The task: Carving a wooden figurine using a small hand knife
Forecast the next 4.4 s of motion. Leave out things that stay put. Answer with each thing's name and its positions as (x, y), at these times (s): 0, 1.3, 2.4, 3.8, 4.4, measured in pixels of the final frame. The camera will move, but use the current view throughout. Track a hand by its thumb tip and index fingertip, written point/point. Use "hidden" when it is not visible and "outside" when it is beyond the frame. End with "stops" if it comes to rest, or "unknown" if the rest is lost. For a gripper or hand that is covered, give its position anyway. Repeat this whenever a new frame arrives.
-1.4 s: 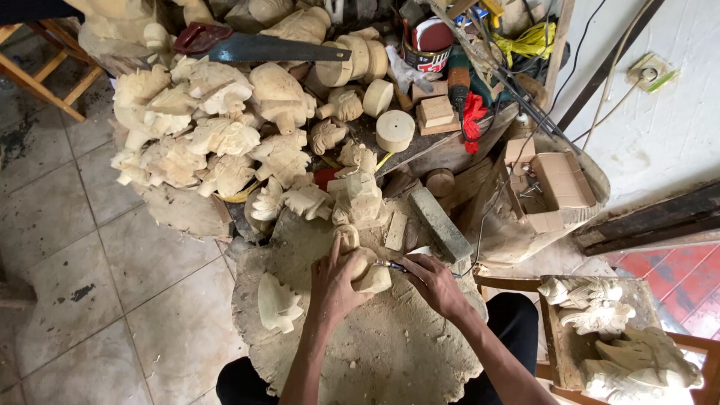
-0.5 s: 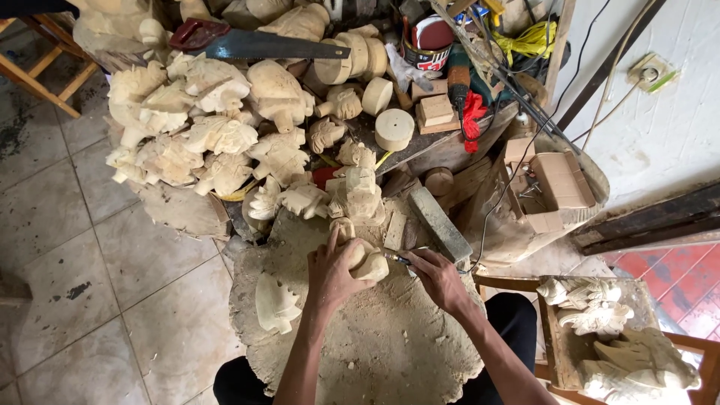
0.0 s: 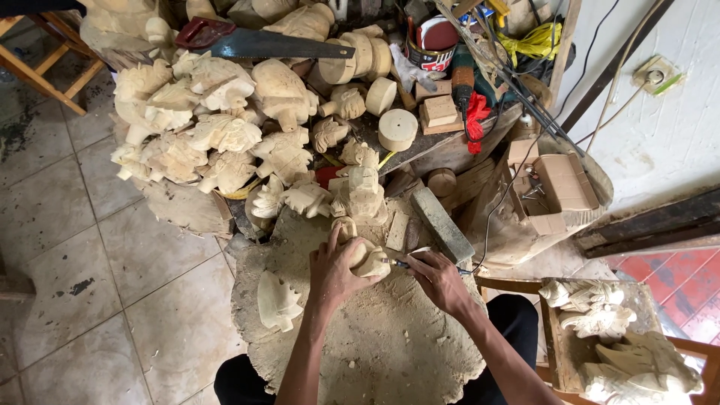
right hand: (410, 272)/(403, 261) (408, 275)/(399, 271) (409, 273)/(402, 263) (408, 259)/(398, 256) (408, 257)/(404, 259)

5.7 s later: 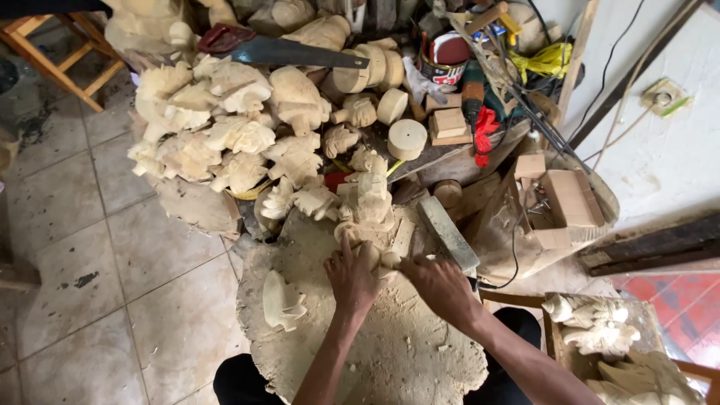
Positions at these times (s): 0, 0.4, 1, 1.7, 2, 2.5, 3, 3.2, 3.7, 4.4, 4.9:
black corded carving tool: (405, 268) (407, 271) (410, 260) (406, 276) (409, 271) (414, 266) (418, 266) (422, 265) (416, 271) (406, 267) (412, 266)
left hand: (384, 276)/(369, 247) (386, 287)/(369, 246) (380, 287)/(369, 248) (382, 280)/(370, 246) (384, 282)/(369, 247) (381, 285)/(363, 249) (379, 287)/(363, 247) (378, 287)/(364, 248) (389, 286)/(377, 255) (392, 288)/(378, 256) (396, 283)/(379, 250)

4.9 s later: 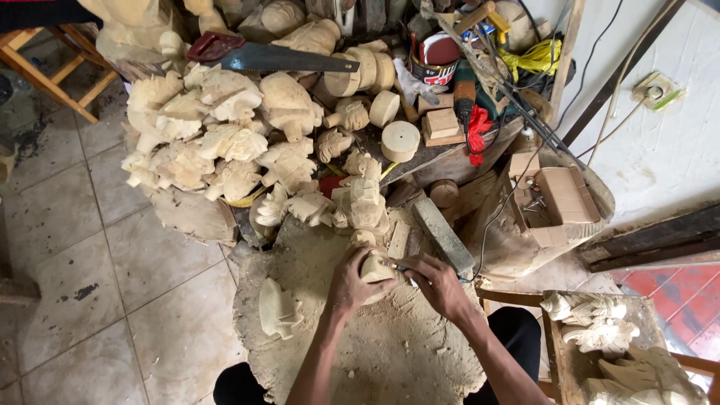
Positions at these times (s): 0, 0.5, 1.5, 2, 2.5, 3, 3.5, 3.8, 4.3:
black corded carving tool: (406, 269) (404, 273) (403, 266) (397, 267) (395, 260) stops

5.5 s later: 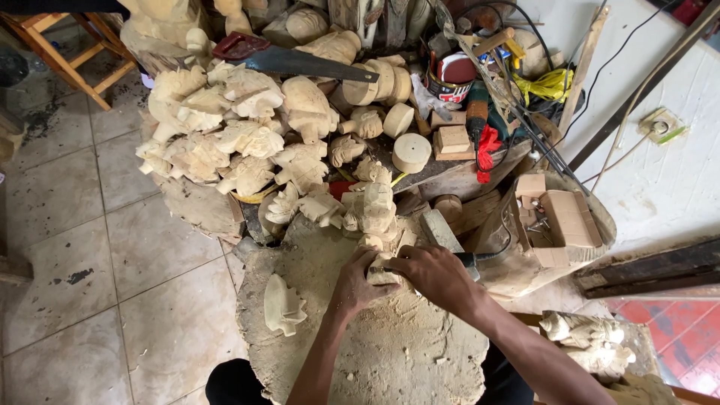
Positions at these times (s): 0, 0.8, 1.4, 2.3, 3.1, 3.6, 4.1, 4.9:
black corded carving tool: (422, 262) (421, 261) (422, 261) (419, 261) (410, 269) (414, 274) (415, 277) (406, 273)

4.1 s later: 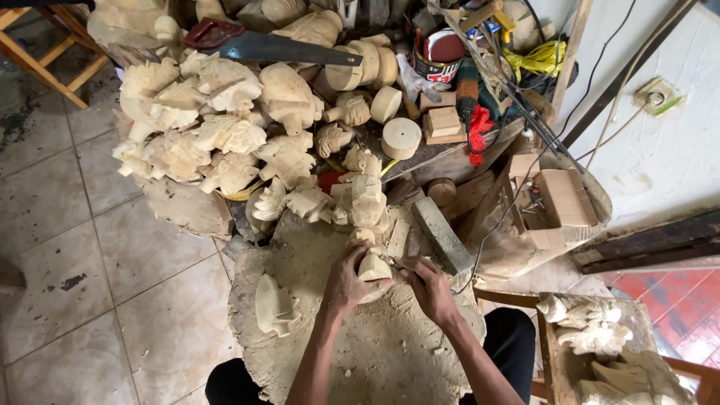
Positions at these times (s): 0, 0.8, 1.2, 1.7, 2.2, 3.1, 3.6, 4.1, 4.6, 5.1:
pale wooden figurine with a round base: (371, 263) (371, 264) (373, 261) (371, 262) (371, 262) (371, 262) (369, 263) (371, 261) (374, 264) (369, 290)
black corded carving tool: (409, 270) (399, 268) (401, 279) (406, 271) (407, 270) (402, 267) (397, 264) (400, 278) (415, 281) (420, 284)
left hand: (391, 287)/(374, 251) (392, 287)/(376, 253) (395, 283)/(370, 243) (394, 284)/(369, 244) (394, 283)/(369, 246) (391, 282)/(377, 249) (393, 285)/(378, 253) (392, 282)/(373, 248) (395, 286)/(372, 245) (391, 266)/(385, 265)
right hand: (399, 273)/(395, 267) (394, 274)/(389, 267) (402, 282)/(392, 268) (404, 275)/(399, 260) (405, 274)/(398, 261) (396, 267)/(386, 255) (392, 268)/(386, 262) (397, 278)/(387, 264) (413, 285)/(408, 270) (418, 288)/(414, 271)

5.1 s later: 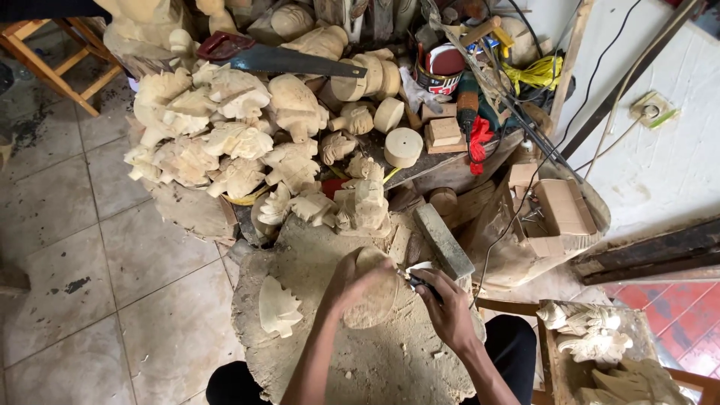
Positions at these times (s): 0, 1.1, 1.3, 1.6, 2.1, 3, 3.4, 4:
pale wooden figurine with a round base: (370, 290) (378, 263) (379, 258) (376, 251) (370, 251) (367, 246) (367, 245) (369, 240)
black corded carving tool: (420, 283) (407, 275) (408, 272) (405, 271) (411, 266) (411, 271) (409, 273) (413, 266)
left hand: (392, 266)/(386, 266) (361, 232)/(364, 223) (372, 253)/(361, 219) (393, 290)/(366, 226) (390, 278)/(349, 228) (391, 271)/(345, 226) (390, 268)/(345, 225) (392, 261)/(350, 221)
right hand: (418, 288)/(414, 271) (401, 278)/(393, 260) (404, 277)/(399, 267) (401, 274)/(396, 266) (405, 269)/(402, 257) (406, 271)/(401, 258) (404, 276)/(399, 263) (414, 273)/(404, 267)

